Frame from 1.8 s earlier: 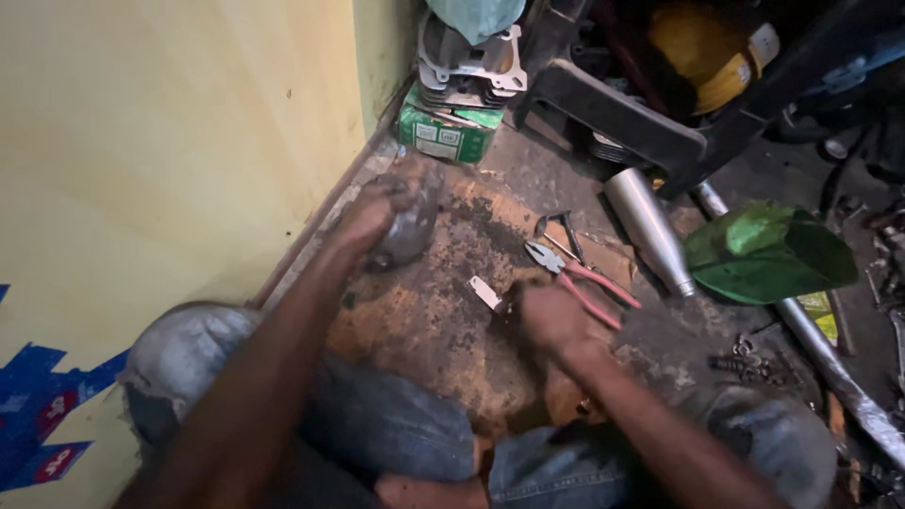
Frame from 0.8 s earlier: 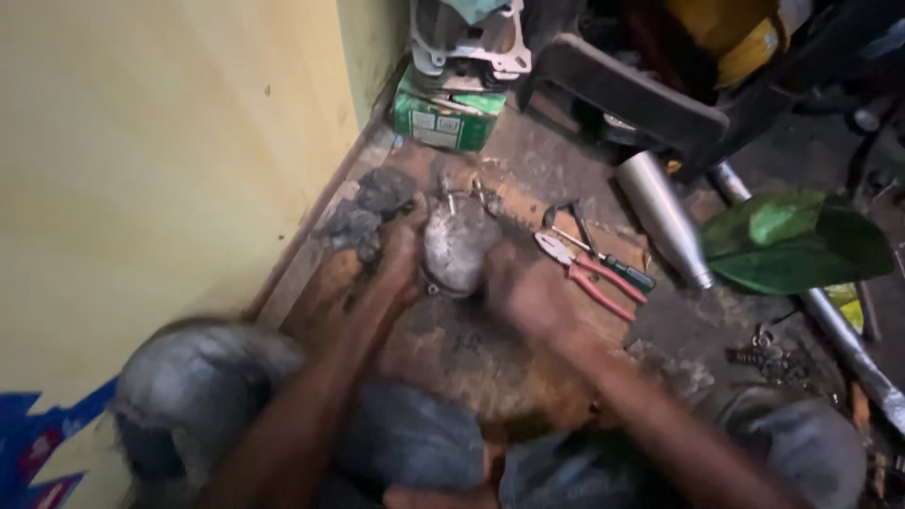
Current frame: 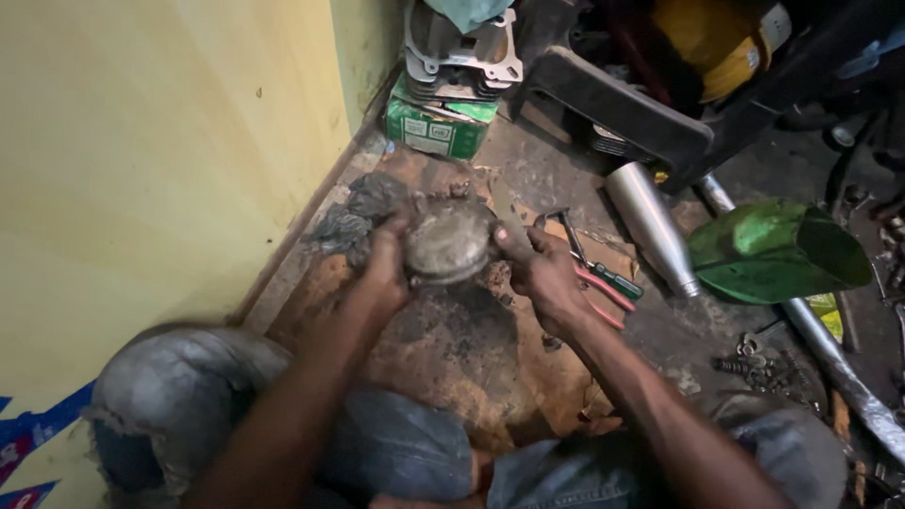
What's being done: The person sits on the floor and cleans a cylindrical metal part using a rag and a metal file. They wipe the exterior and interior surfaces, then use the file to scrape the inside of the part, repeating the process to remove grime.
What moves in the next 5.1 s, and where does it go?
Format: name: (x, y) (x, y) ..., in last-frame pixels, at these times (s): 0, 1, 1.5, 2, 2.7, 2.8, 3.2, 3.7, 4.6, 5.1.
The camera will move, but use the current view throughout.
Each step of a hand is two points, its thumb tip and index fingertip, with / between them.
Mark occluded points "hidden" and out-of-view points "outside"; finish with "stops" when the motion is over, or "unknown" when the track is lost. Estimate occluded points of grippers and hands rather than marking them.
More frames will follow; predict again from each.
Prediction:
round metal engine cover: (450, 240) (447, 277) (457, 294) (464, 301) (473, 312) (475, 316) (475, 320) (476, 319) (473, 310) (471, 300)
flat metal file blade: (511, 223) (529, 233) (530, 223) (545, 224) (537, 227) (537, 228) (539, 232) (533, 239) (538, 229) (555, 232)
left hand: (409, 207)/(430, 214) (428, 224)/(445, 229) (454, 272)/(481, 232) (458, 288)/(484, 235) (441, 254)/(466, 258) (444, 254)/(469, 259) (453, 250)/(482, 257) (453, 250)/(481, 255) (443, 246)/(469, 254) (425, 234)/(462, 237)
right hand: (503, 230)/(497, 244) (545, 217)/(543, 218) (517, 231)/(511, 236) (521, 242)/(519, 241) (513, 236)/(508, 239) (507, 241)/(504, 242) (511, 242)/(507, 244) (512, 250)/(506, 248) (519, 238)/(511, 242) (532, 239)/(522, 243)

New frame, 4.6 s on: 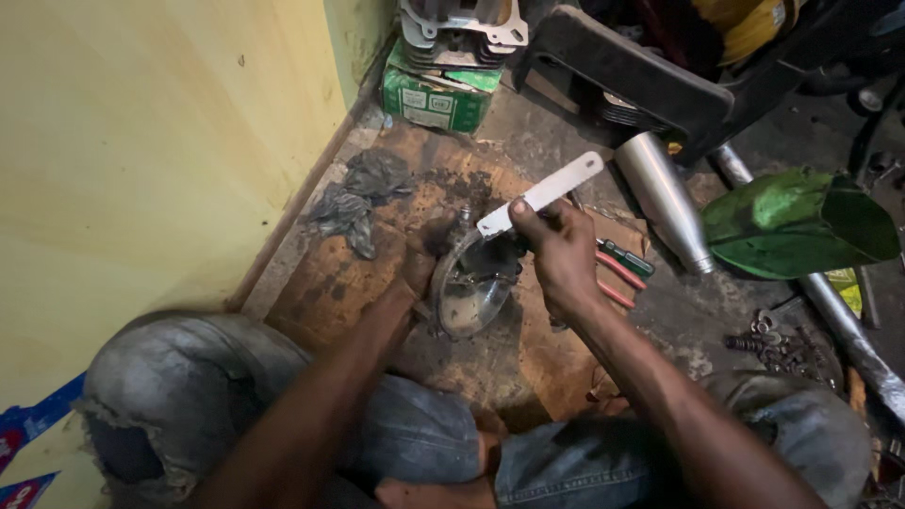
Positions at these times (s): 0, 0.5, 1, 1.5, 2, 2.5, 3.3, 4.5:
round metal engine cover: (474, 283) (471, 273) (474, 270) (481, 263) (482, 278) (475, 282) (478, 281) (470, 288)
flat metal file blade: (540, 195) (559, 199) (547, 206) (570, 198) (544, 195) (524, 205) (532, 201) (481, 230)
left hand: (442, 217)/(469, 226) (423, 204)/(462, 207) (430, 217)/(455, 218) (432, 218)/(460, 211) (441, 223)/(472, 219) (433, 224)/(459, 224) (419, 226)/(451, 220) (426, 217)/(469, 211)
right hand: (521, 207)/(513, 211) (534, 208)/(524, 212) (520, 212)/(518, 218) (540, 198)/(533, 204) (521, 206)/(516, 211) (506, 215)/(508, 213) (508, 217)/(508, 214) (472, 251)/(474, 233)

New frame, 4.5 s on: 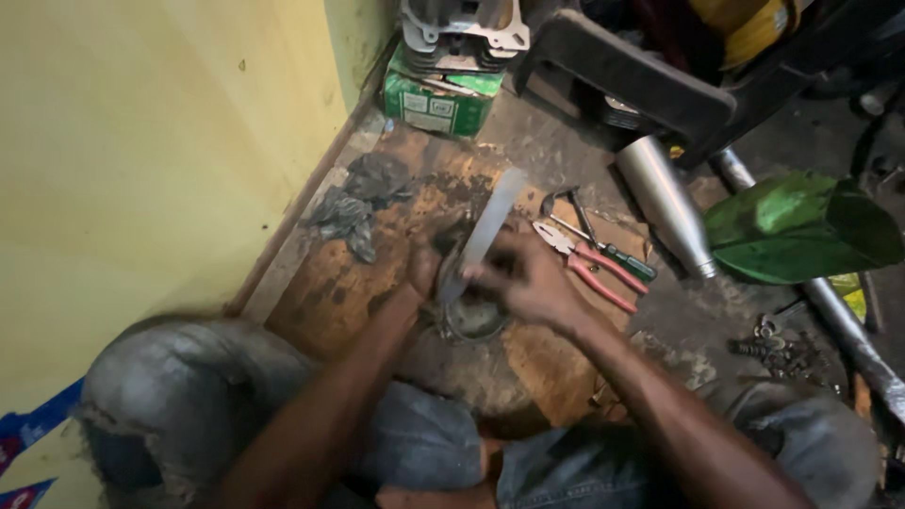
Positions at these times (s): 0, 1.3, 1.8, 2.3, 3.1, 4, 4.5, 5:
round metal engine cover: (472, 291) (450, 238) (437, 233) (440, 241) (441, 247) (495, 232) (471, 180) (477, 197)
flat metal file blade: (484, 233) (500, 223) (539, 197) (507, 224) (544, 224) (616, 147) (556, 214) (525, 244)
left hand: (428, 220)/(471, 214) (397, 184)/(428, 187) (392, 178)/(426, 194) (407, 186)/(434, 203) (410, 179)/(438, 200) (488, 237)/(477, 206) (454, 239)/(450, 201) (461, 245)/(472, 213)
right hand: (475, 255)/(477, 237) (469, 258)/(469, 249) (505, 250)/(502, 230) (475, 270)/(499, 253) (511, 218)/(529, 230) (587, 159)/(589, 146) (516, 226)/(513, 220) (505, 237)/(494, 235)

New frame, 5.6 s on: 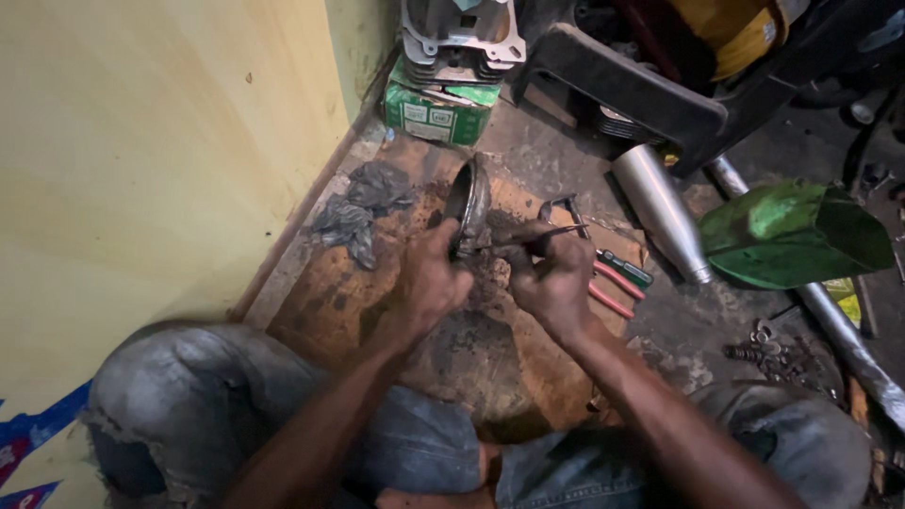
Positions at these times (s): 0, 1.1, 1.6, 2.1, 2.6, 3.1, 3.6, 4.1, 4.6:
round metal engine cover: (468, 208) (497, 244) (485, 256) (467, 264) (469, 266) (466, 265) stops
flat metal file blade: (534, 236) (562, 181) (589, 182) (569, 194) (542, 203) (534, 236) (571, 222) stops
left hand: (458, 264)/(463, 236) (475, 284)/(483, 256) (454, 292)/(466, 257) (475, 300)/(473, 242) (473, 297)/(478, 229) (469, 298)/(486, 234) (467, 294)/(477, 235) (464, 295)/(475, 237) (467, 287)/(486, 230)
right hand: (511, 242)/(503, 234) (542, 204)/(547, 203) (545, 206)/(547, 205) (529, 214)/(530, 214) (511, 225)/(510, 228) (510, 238)/(503, 248) (537, 229)/(527, 239) (537, 234)/(530, 239) (529, 233)/(524, 239)

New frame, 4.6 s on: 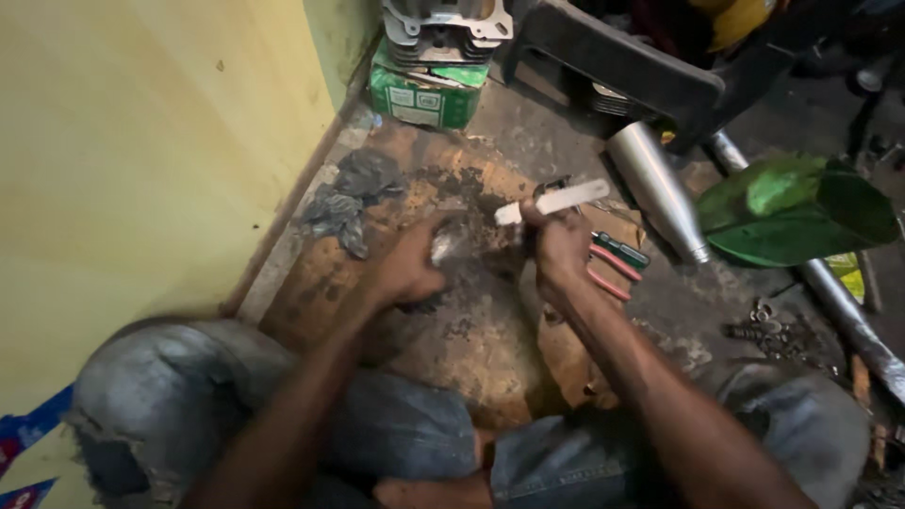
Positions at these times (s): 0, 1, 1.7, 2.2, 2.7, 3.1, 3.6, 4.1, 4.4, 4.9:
round metal engine cover: (447, 243) (454, 246) (465, 244) (471, 245) (474, 244) (474, 232) (474, 230) (472, 230) (477, 224) (476, 233)
flat metal file blade: (553, 202) (532, 212) (558, 160) (564, 154) (577, 146) (530, 181) (525, 187) (556, 177) (549, 171) (536, 162)
left hand: (448, 271)/(466, 212) (454, 277)/(464, 211) (459, 270)/(473, 214) (465, 275)/(471, 215) (471, 268)/(479, 211) (473, 263)/(479, 213) (476, 260)/(483, 231) (476, 258)/(491, 223) (479, 253)/(488, 221) (474, 263)/(479, 222)
right hand: (511, 214)/(506, 220) (502, 222)/(493, 230) (513, 188)/(515, 191) (512, 191)/(519, 196) (515, 187)/(525, 189) (505, 198)/(509, 201) (499, 205)/(501, 204) (507, 213)/(523, 217) (489, 239)/(487, 203) (506, 192)/(518, 199)

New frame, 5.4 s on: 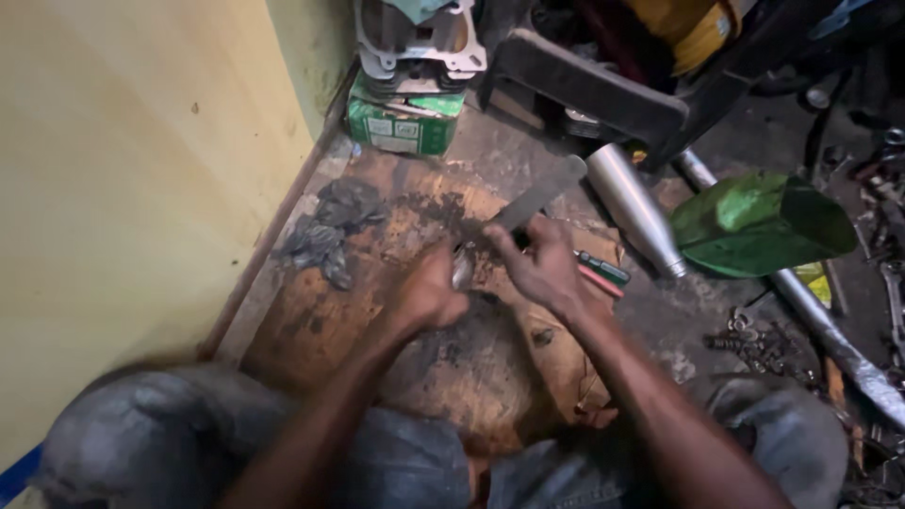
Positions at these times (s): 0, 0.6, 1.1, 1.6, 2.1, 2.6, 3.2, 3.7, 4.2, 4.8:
round metal engine cover: (462, 266) (463, 268) (438, 264) (438, 276) (438, 275) (443, 262) (457, 273) (464, 275) stops
flat metal file blade: (533, 199) (557, 179) (530, 202) (488, 228) (490, 243) (506, 226) (500, 203) (482, 206) (493, 199) (477, 216)
left hand: (460, 291)/(460, 255) (452, 301)/(464, 246) (457, 287)/(442, 245) (453, 291)/(452, 269) (447, 287)/(453, 264) (452, 287)/(450, 264) (472, 294)/(468, 266) (479, 294)/(473, 273) (475, 291)/(476, 269) (477, 286)/(474, 260)
right hand: (494, 229)/(500, 228) (516, 213)/(518, 221) (490, 224)/(486, 236) (453, 253)/(452, 260) (453, 263)/(452, 262) (469, 244)/(473, 246) (475, 245)/(478, 249) (471, 245)/(483, 246) (475, 262)/(477, 246) (478, 252)/(481, 255)

